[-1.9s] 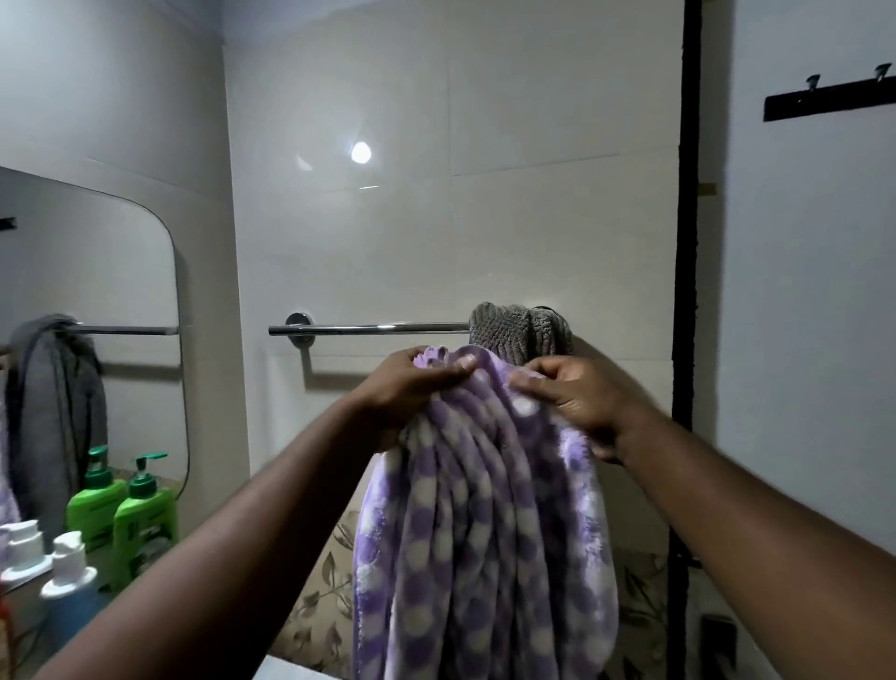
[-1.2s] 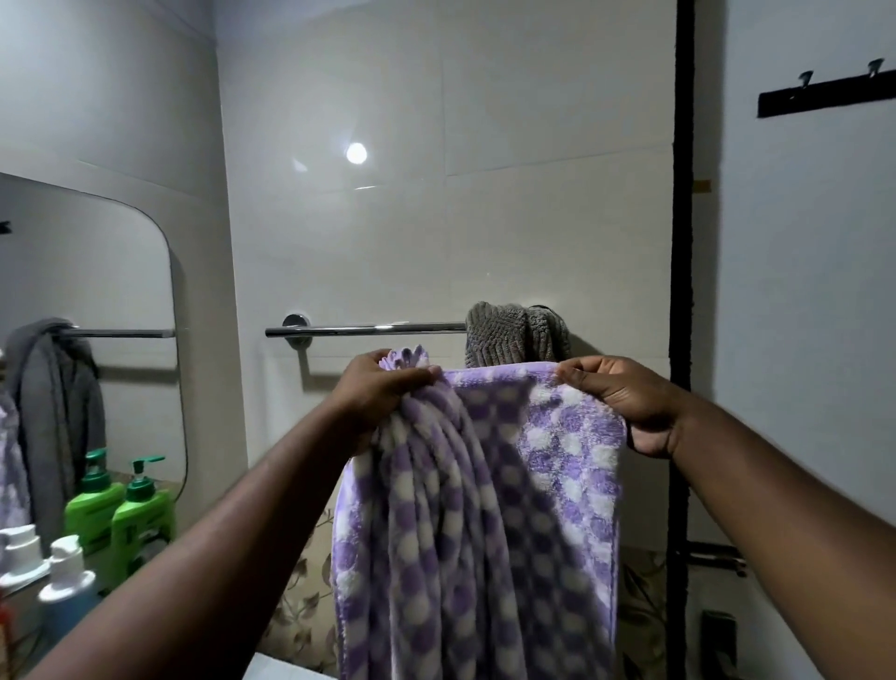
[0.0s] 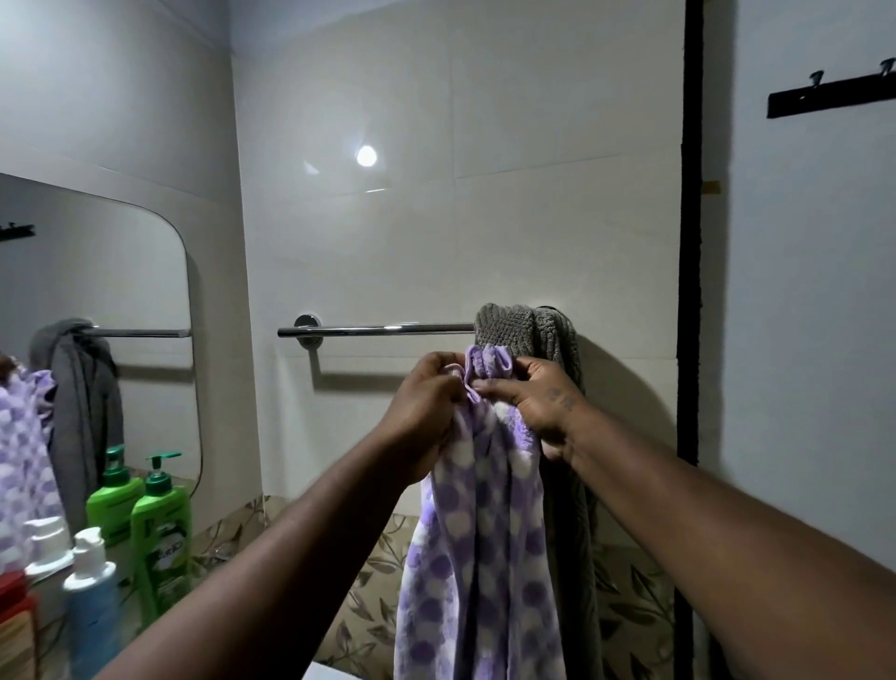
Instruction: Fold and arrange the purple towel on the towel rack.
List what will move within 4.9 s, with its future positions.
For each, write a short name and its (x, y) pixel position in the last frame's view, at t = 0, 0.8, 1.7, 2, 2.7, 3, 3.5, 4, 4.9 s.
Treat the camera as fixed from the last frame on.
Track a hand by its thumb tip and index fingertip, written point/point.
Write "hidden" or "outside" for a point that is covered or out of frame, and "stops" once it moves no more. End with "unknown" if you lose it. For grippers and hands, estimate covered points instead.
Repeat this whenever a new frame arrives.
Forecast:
purple polka-dot towel: (480, 540) (453, 553) (506, 534) (492, 538) (510, 529) (533, 528) (542, 532) (529, 528) (504, 532)
left hand: (464, 394)/(481, 373) (472, 392)/(471, 365) (489, 375)/(498, 359) (479, 377)/(493, 359) (501, 385)/(493, 397) (512, 386)/(505, 387) (516, 392)/(500, 371) (526, 391)/(522, 390) (493, 408)/(485, 407)
right hand: (471, 394)/(475, 377) (474, 377)/(486, 359) (494, 361)/(498, 347) (488, 361)/(484, 349) (531, 358)/(504, 346) (532, 356)/(508, 354) (527, 347)/(504, 351) (524, 348)/(502, 354) (507, 367)/(493, 371)

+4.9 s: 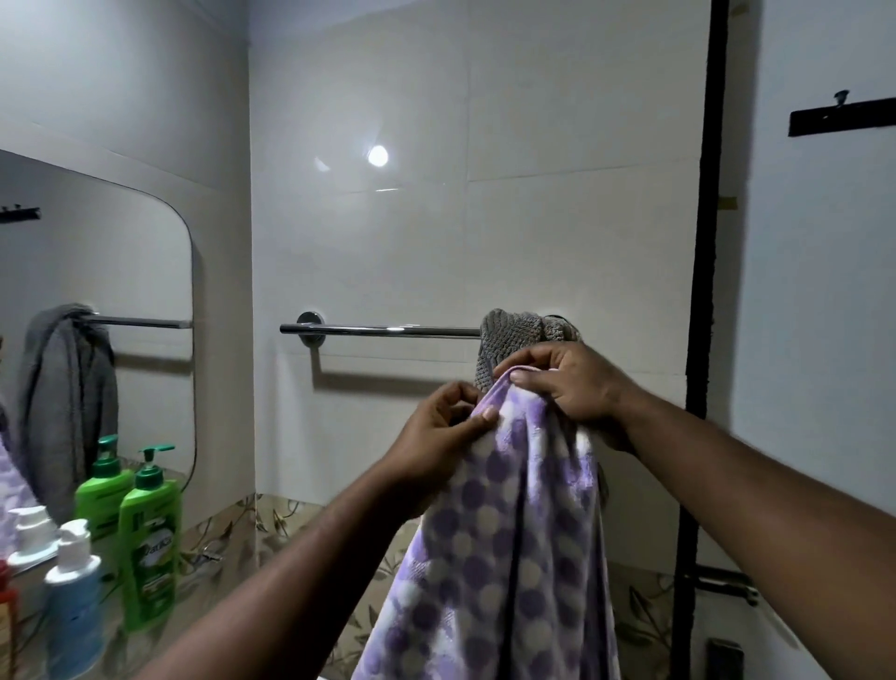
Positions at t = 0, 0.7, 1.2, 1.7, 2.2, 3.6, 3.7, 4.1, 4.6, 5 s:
purple polka-dot towel: (504, 547) (520, 558) (510, 556) (520, 553) (522, 568) (525, 543) (530, 549) (502, 534) (479, 553) (483, 564)
left hand: (498, 417)/(489, 415) (510, 432)/(491, 424) (498, 440)/(485, 460) (494, 440)/(474, 457) (508, 427)/(494, 430) (470, 385)/(476, 347) (518, 396)/(514, 360) (483, 392)/(485, 404) (469, 402)/(471, 392) (461, 413)/(464, 397)
right hand: (514, 376)/(499, 379) (501, 418)/(516, 432) (503, 407)/(529, 393) (513, 401)/(525, 415) (500, 454)/(480, 435) (531, 323)/(549, 343) (499, 320)/(508, 341) (500, 383)/(498, 373) (482, 380)/(494, 383) (461, 405)/(466, 398)

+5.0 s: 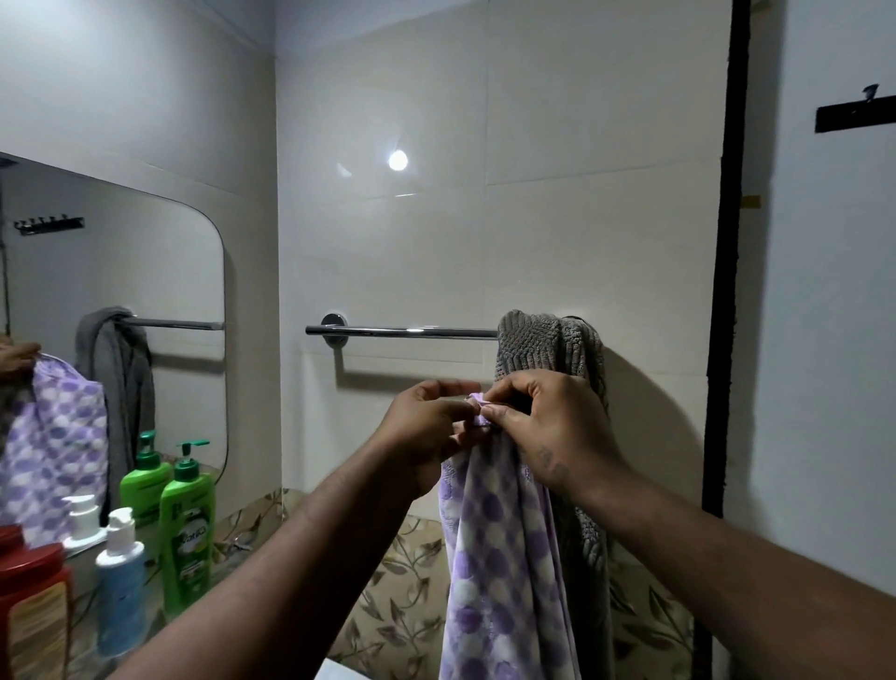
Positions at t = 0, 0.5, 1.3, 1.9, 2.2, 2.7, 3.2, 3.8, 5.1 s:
purple polka-dot towel: (501, 558) (509, 533) (529, 514) (568, 491) (549, 471) (472, 492) (481, 524) (492, 492) (383, 396)
left hand: (480, 413)/(482, 397) (502, 393)/(511, 388) (511, 382)/(510, 377) (497, 476)/(498, 468) (415, 410)/(423, 403) (391, 293)/(396, 299) (476, 317)/(471, 355) (502, 338)/(482, 313) (388, 316)/(386, 270)
right hand: (480, 405)/(484, 398) (523, 381)/(514, 372) (534, 342)/(521, 329) (594, 298)/(596, 280) (643, 303)/(650, 283) (617, 353)/(587, 348) (476, 328)/(464, 337) (519, 342)/(494, 321) (403, 255)/(406, 256)

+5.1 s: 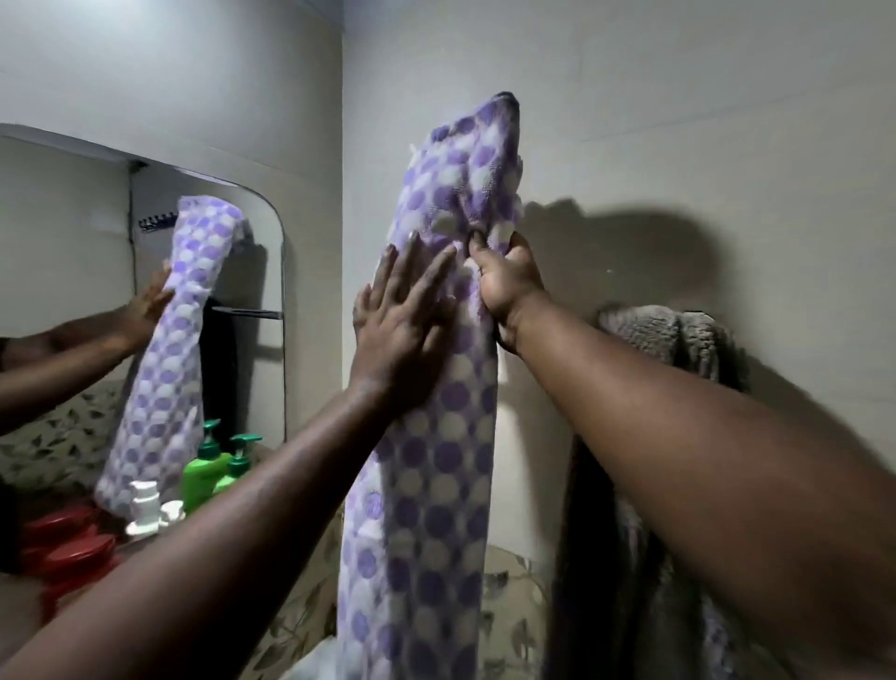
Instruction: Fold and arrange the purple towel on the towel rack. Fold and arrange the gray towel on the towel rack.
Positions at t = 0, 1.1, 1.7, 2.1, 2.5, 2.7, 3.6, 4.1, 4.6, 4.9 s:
purple polka-dot towel: (437, 407) (419, 401) (411, 413) (414, 423) (416, 436) (422, 435) (421, 447) stops
gray textured towel: (637, 540) (637, 540) (637, 540) (637, 540) (637, 540) (637, 540) (642, 568) (678, 525) (710, 580) (779, 614)
left hand: (444, 307)/(445, 250) (443, 314)/(437, 332) (434, 389)/(442, 365) (409, 443)/(417, 421) (401, 464)/(411, 441) (398, 470)/(410, 456) (642, 350)/(619, 383) (734, 477)/(713, 464) (729, 455)/(734, 385) (704, 479)/(698, 457)
right hand: (468, 231)/(472, 234) (382, 275)/(410, 310) (403, 321)/(419, 347) (413, 360)/(441, 318) (437, 452)/(429, 395) (437, 516)/(434, 460) (653, 459)/(687, 433) (813, 572)/(827, 498) (832, 489)/(802, 415) outside

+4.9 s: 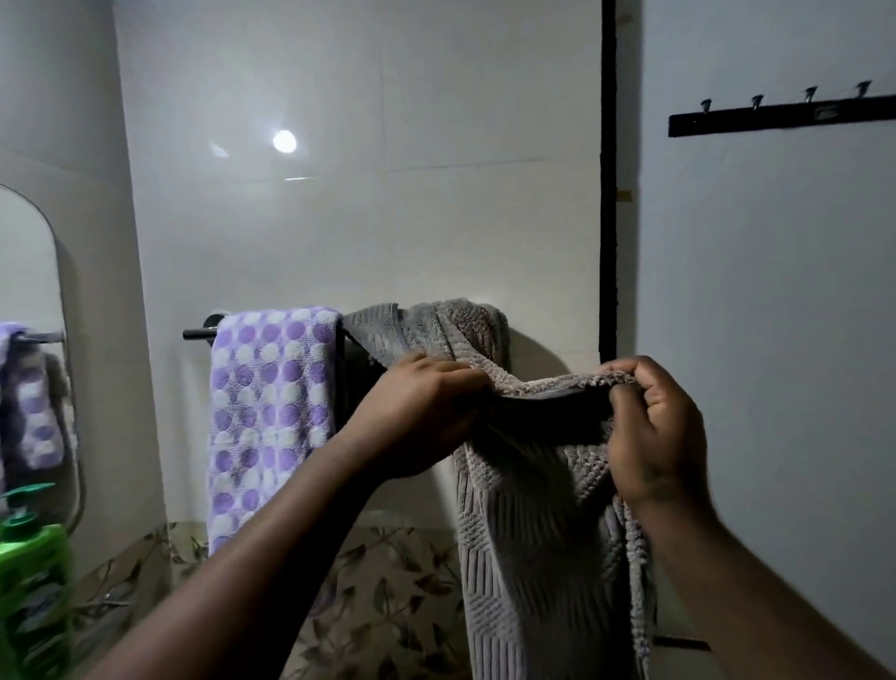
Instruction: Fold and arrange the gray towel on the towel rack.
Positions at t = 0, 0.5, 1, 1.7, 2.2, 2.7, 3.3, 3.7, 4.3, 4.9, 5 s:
gray textured towel: (539, 491) (594, 481) (635, 570) (521, 540) (510, 570) (515, 525) (520, 538) (504, 564) (475, 565) (463, 552) (469, 548)
left hand: (486, 409)/(483, 397) (427, 439)/(416, 427) (510, 607)/(477, 650) (361, 381)/(347, 389) (394, 375)/(393, 382) (354, 379)/(381, 403) (427, 375)/(444, 376) (517, 448)/(495, 434) (498, 449)/(474, 438) (433, 400)/(419, 418) (433, 383)/(424, 398)
right hand: (623, 385)/(600, 378) (779, 351)/(751, 343) (731, 383)/(708, 365) (655, 406)/(660, 416) (586, 403)/(599, 423) (641, 338)/(651, 363) (559, 382)/(568, 395) (509, 429)/(517, 429) (486, 421)/(498, 425) (496, 427)/(503, 425) (503, 433)/(496, 437)

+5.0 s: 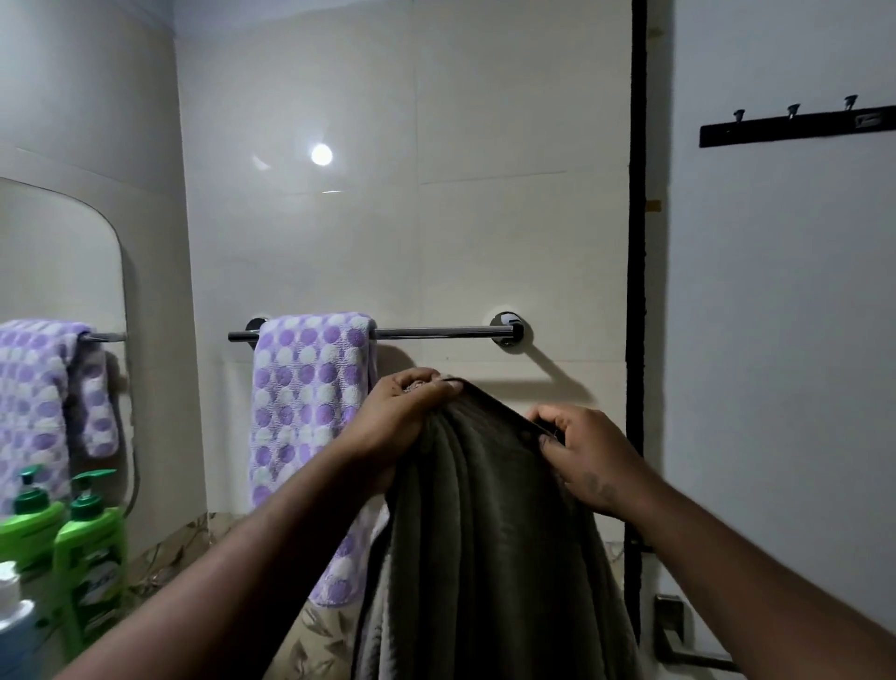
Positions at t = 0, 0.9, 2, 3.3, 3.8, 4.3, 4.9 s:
gray textured towel: (493, 547) (492, 532) (498, 555) (483, 557) (467, 540) (439, 566) (511, 565)
left hand: (461, 387)/(453, 402) (467, 377)/(459, 384) (515, 434)/(509, 427) (462, 393)/(451, 405) (441, 409)/(430, 400) (465, 400)/(437, 407) (497, 419)/(495, 437)
right hand: (528, 438)/(521, 442) (552, 436)/(527, 425) (484, 406)/(509, 405) (511, 411)/(510, 426) (533, 425)/(537, 431) (472, 473)/(481, 445) (491, 463)/(494, 427)

